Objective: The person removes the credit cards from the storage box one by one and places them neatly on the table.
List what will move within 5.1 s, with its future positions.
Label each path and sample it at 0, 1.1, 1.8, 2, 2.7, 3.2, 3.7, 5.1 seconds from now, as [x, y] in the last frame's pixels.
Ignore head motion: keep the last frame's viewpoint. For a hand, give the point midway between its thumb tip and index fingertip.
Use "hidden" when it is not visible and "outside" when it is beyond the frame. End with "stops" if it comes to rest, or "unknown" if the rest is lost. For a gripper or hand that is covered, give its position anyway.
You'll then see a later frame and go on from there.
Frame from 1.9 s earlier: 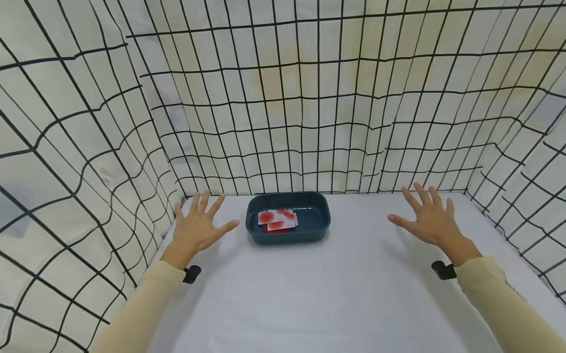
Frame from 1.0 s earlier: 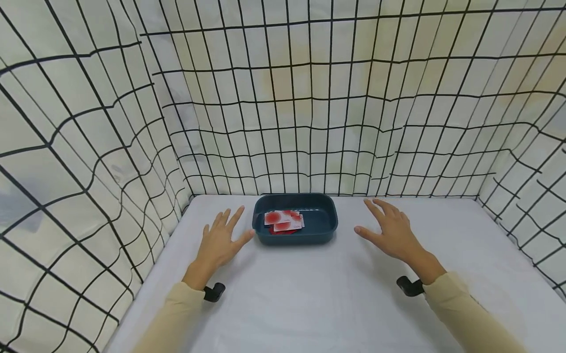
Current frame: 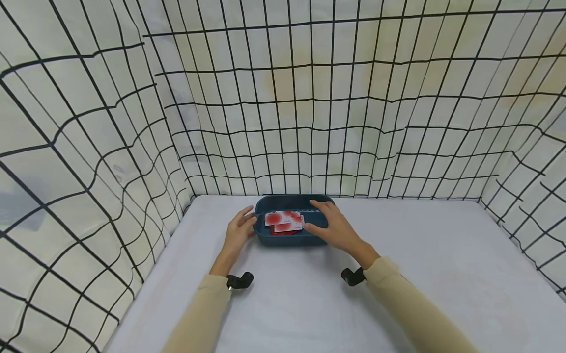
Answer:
right hand: [296, 213] [275, 209] stops

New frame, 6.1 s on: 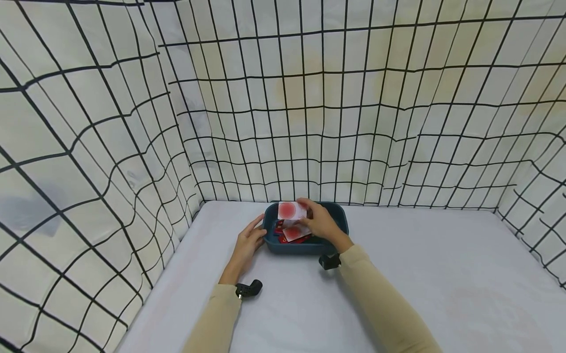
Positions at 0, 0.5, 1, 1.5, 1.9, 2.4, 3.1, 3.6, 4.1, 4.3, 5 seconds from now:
white card with red circle: [293, 211] [302, 210] [314, 210] [327, 209] [326, 210] [335, 206] [361, 200] [372, 203] [374, 213] [374, 214] [371, 221]
right hand: [288, 209] [297, 208] [309, 209] [322, 208] [322, 208] [331, 205] [357, 200] [366, 203] [369, 212] [368, 213] [367, 219]

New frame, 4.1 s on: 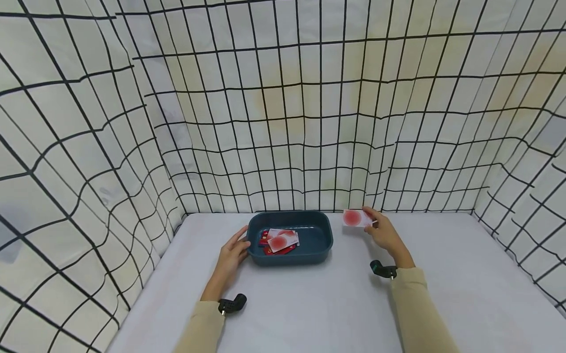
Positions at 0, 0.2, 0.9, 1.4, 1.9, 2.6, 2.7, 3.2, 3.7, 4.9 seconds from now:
white card with red circle: [357, 219] [357, 220] [355, 227] [352, 226] stops

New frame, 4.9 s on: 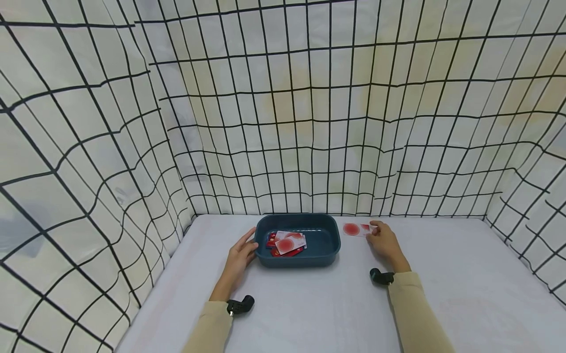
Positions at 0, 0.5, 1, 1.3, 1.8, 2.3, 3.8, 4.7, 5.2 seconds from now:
right hand: [358, 229] [360, 223] [348, 209] [331, 210] [299, 227] [283, 234] [282, 241] stops

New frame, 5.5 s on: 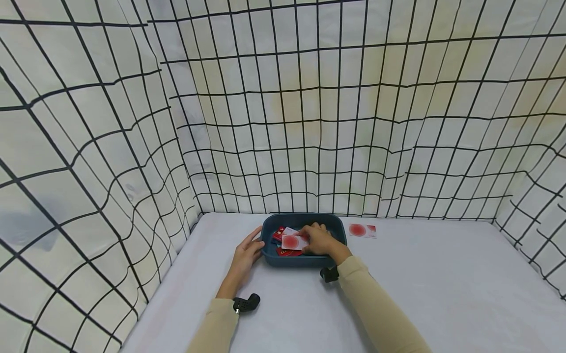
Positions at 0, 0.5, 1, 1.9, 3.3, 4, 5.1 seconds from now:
white card with red circle: [295, 242] [295, 242] [295, 243] [294, 237] [306, 222] [345, 225] [364, 229]
right hand: [290, 243] [290, 243] [291, 243] [288, 237] [301, 220] [339, 224] [360, 229]

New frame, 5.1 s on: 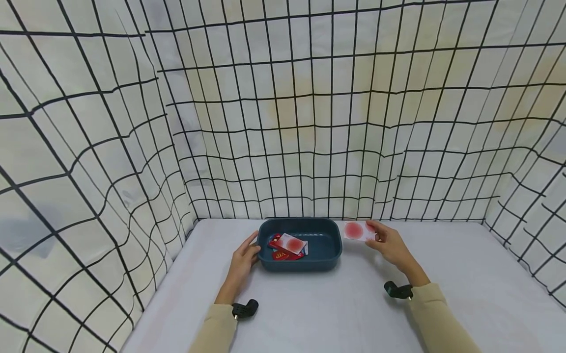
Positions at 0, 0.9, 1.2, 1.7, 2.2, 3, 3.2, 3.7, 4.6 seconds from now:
white card with red circle: [359, 231] [362, 245] stops
right hand: [355, 231] [357, 242] [357, 245] stops

